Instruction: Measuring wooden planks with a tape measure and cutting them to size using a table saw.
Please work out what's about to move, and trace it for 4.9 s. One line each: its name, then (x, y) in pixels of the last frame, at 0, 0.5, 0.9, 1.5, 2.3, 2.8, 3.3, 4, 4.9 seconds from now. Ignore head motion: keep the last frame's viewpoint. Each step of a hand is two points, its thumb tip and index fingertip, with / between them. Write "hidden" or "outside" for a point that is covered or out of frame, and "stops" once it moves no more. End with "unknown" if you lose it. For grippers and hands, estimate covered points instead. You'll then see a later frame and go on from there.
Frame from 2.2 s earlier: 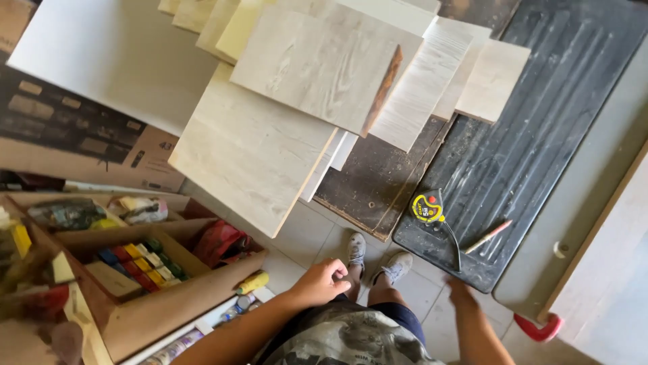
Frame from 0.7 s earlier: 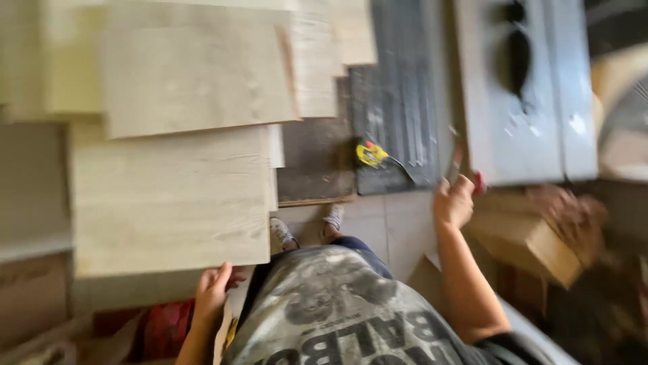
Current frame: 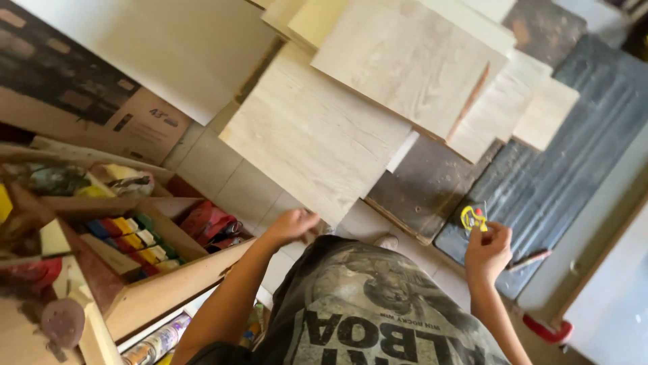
short wood-grain panels with chipped edge: (405, 63) (405, 63) (405, 63) (402, 53) (313, 144) (319, 136) (319, 136) (319, 136) hidden
cream panel with two holes: (319, 20) (319, 20) (319, 20) (319, 20) (319, 20) (385, 26) (386, 35) (389, 24) (322, 120)
left hand: (320, 213)/(311, 222) (330, 208)/(314, 179) (283, 171)/(275, 176) (336, 44)/(320, 35) (261, 124)/(249, 120) (302, 29)/(279, 12) (312, 13)/(293, 17) (302, 13)/(284, 20) (228, 108)/(220, 127)
right hand: (480, 230)/(490, 225) (431, 221)/(436, 211) (417, 197)/(421, 193) (448, 108)/(470, 118) (343, 199)/(375, 200) (416, 125)/(446, 123) (454, 102)/(455, 112) (452, 78)/(454, 87) (380, 204)/(378, 204)

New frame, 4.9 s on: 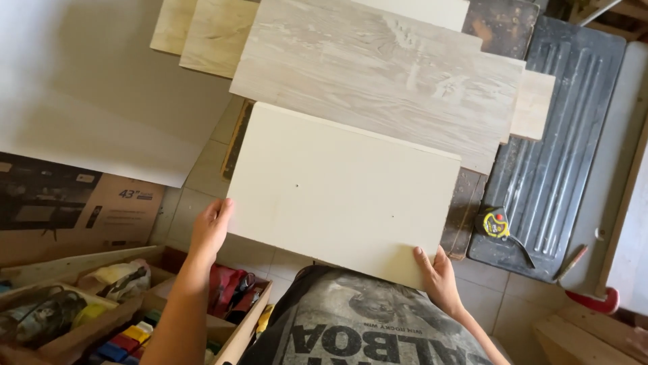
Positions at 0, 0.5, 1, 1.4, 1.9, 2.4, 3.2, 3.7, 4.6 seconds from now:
yellow and black tape measure: (494, 224) (491, 215) (441, 260) (411, 258) (383, 250) (402, 245) (379, 235) (378, 240) (378, 240)
long wood-grain plank: (375, 81) (375, 81) (375, 81) (375, 81) (375, 81) (375, 81) (375, 81) (375, 81) (396, 102)
left hand: (228, 200)/(225, 221) (236, 182)/(225, 183) (419, 248)/(417, 235) (398, 256)/(380, 245) (376, 251)/(364, 239) (358, 243)/(348, 234) (346, 234)/(339, 225) (309, 151)/(304, 148) (190, 93)/(197, 113)
right hand: (417, 248)/(410, 244) (472, 219)/(506, 203) (434, 301)/(434, 223) (392, 285)/(397, 242) (369, 267)/(374, 231) (388, 256)/(389, 225) (369, 235)/(376, 228) (454, 172)/(471, 156) (539, 175)/(542, 194)

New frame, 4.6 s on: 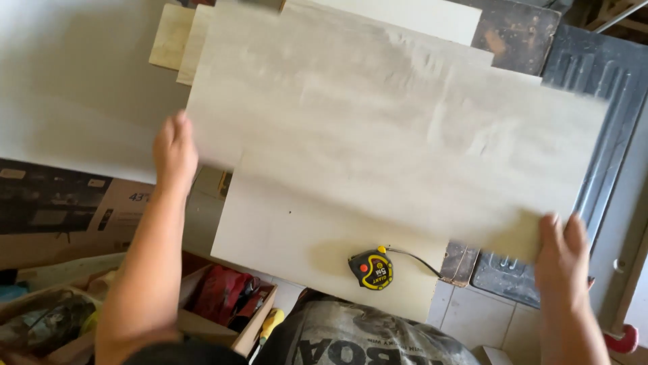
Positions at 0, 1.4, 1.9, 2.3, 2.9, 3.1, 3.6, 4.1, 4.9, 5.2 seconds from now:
yellow and black tape measure: (372, 269) (372, 269) (365, 295) (382, 315) outside (383, 352) (415, 326) (508, 312) (522, 317) (517, 314)
long wood-grain plank: (390, 137) (361, 190) (354, 217) stops
left hand: (181, 120)/(190, 138) (191, 185)/(198, 188) (309, 284)/(310, 245) (352, 327)/(352, 287) (361, 363)/(362, 345) (358, 361)/(361, 321) (275, 276)/(257, 274) (197, 190)/(187, 188) (181, 182)/(176, 177) (184, 183)/(178, 178)
right hand: (546, 214)/(549, 235) (505, 260)/(517, 287) (360, 314)/(367, 269) (369, 338)/(376, 292) outside/(383, 339) outside/(376, 325) (406, 333)/(408, 296) (500, 322)/(506, 303) (518, 321)/(507, 301) (518, 313)/(504, 312)

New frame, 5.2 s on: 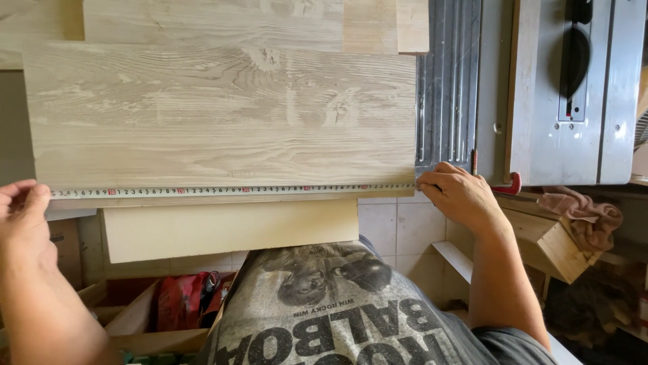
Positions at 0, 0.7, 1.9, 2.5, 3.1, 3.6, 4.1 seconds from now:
yellow and black tape measure: (425, 186) (320, 231) (265, 256) (264, 261) (272, 260) (269, 260) (264, 255)
left hand: (45, 185)/(33, 182) (271, 259)/(259, 187) (257, 233)/(252, 253) (253, 229)/(271, 241) (259, 228)/(279, 239) (252, 227)/(274, 235) (239, 229)/(260, 230)
right hand: (425, 184)/(417, 190) (293, 219)/(289, 230) (351, 94)/(335, 105) (282, 201)/(275, 180) (283, 200)/(277, 180) (282, 201)/(276, 181) (330, 181)/(330, 171)

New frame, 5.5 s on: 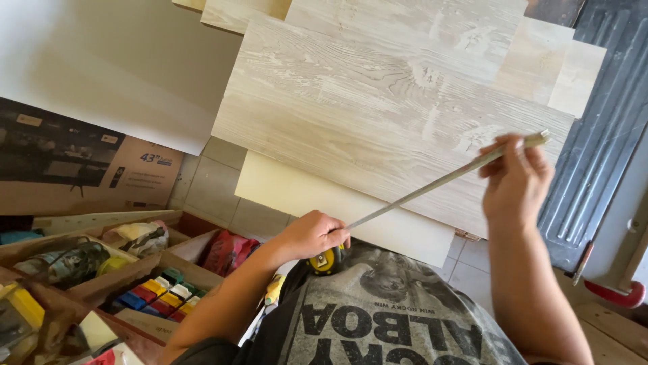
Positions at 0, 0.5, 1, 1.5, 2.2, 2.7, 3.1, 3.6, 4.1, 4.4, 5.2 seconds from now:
yellow and black tape measure: (326, 260) (330, 241) (331, 241) (334, 257) (368, 223) (352, 206) (357, 210) stops
long wood-grain plank: (390, 130) (390, 130) (390, 130) (390, 130) (390, 130) (390, 130) (404, 133) (382, 134) (525, 269) (547, 282) (538, 315)
left hand: (351, 234)/(346, 247) (336, 207)/(348, 226) (336, 206)/(347, 225) (356, 230)/(359, 247) (382, 254)/(368, 223) (373, 202)/(346, 190) (210, 130)/(200, 131) (207, 139)/(204, 144) (377, 128)/(383, 144) (403, 150)/(402, 157) (358, 327)/(349, 323)
right hand: (503, 139)/(485, 144) (389, 209)/(391, 180) (391, 206)/(392, 179) (420, 193)/(411, 180) (390, 251)/(385, 219) (555, 161)/(572, 155) (540, 132)/(536, 136) (563, 173)/(554, 161) outside/(631, 343) outside outside

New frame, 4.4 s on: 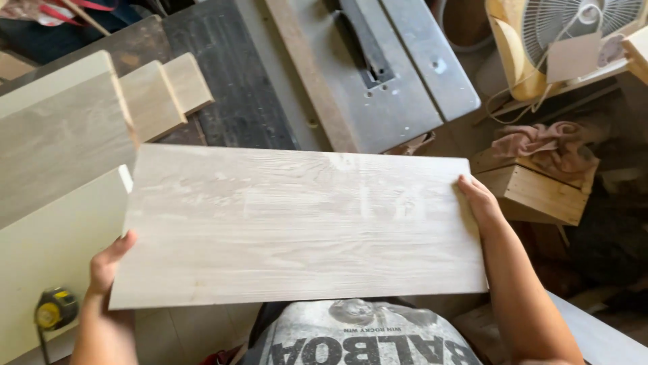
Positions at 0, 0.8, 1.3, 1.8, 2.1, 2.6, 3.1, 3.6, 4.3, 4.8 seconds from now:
long wood-grain plank: (302, 227) (359, 246) (385, 253) (405, 231) (413, 212) (431, 190) (428, 179) (422, 170) (419, 162) (414, 153)
left hand: (132, 233)/(157, 231) outside outside (378, 339)/(376, 328) (414, 324)/(402, 310) (466, 318)/(429, 282) (447, 287)/(462, 248) (450, 269)/(454, 241) (437, 257)/(447, 228) (428, 245)/(441, 217)
right hand: (461, 177)/(450, 176) (452, 121)/(441, 128) (461, 148)/(457, 152) (447, 193)/(445, 189) (450, 168)/(446, 166) (451, 134)/(447, 143) (446, 129)/(445, 136) (433, 130)/(433, 98) (427, 119)/(426, 87) (422, 108)/(420, 78)

